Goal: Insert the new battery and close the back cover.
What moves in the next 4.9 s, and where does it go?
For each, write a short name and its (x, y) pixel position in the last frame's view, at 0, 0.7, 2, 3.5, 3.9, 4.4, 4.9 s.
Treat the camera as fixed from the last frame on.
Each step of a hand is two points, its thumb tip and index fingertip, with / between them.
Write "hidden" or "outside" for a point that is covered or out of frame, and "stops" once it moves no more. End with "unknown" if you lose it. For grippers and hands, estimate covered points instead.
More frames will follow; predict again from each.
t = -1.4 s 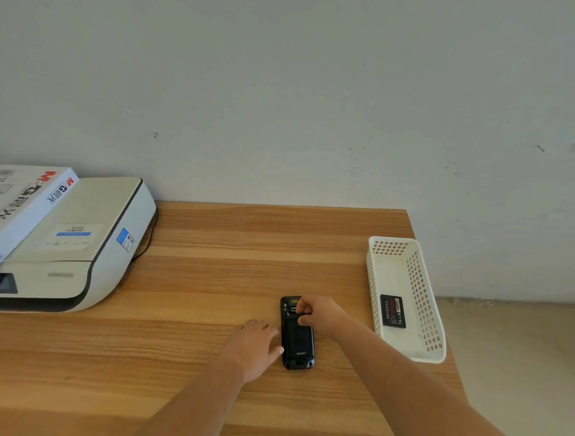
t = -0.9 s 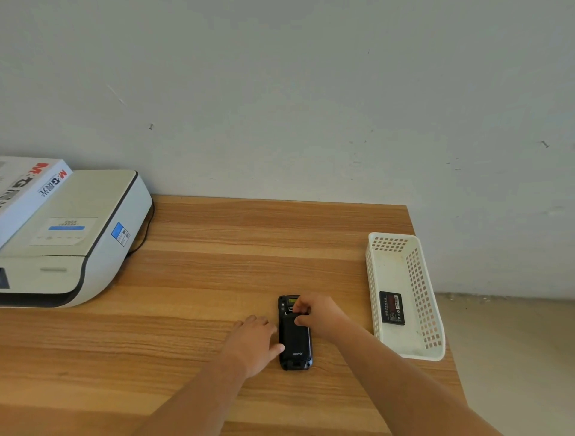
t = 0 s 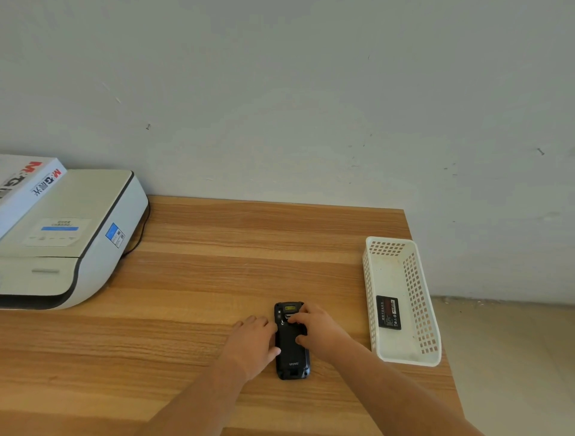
left hand: (280, 343)/(275, 326) (283, 350)/(283, 320) (283, 349)/(283, 315) (284, 320)/(286, 308) stops
right hand: (296, 335)/(287, 314) (299, 350)/(296, 318) (299, 352)/(303, 316) (297, 328)/(301, 311) (298, 327)/(302, 311) (298, 327)/(295, 310) (299, 326)/(296, 309)

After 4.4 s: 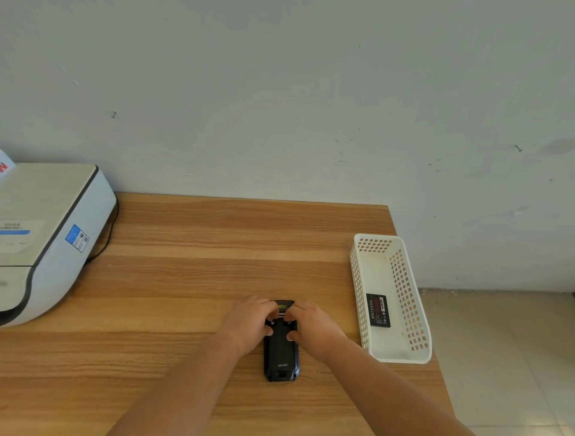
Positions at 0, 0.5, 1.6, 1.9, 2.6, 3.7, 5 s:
left hand: (273, 325)/(278, 314) (271, 326)/(277, 313) (272, 324)/(272, 315) (272, 323)/(270, 314) (271, 324)/(269, 324) (276, 321)/(265, 329) (276, 360)/(261, 361)
right hand: (287, 331)/(283, 313) (288, 330)/(285, 312) (287, 329)/(289, 313) (287, 333)/(290, 315) (288, 331)/(291, 318) (287, 323)/(298, 325) (292, 366)/(298, 355)

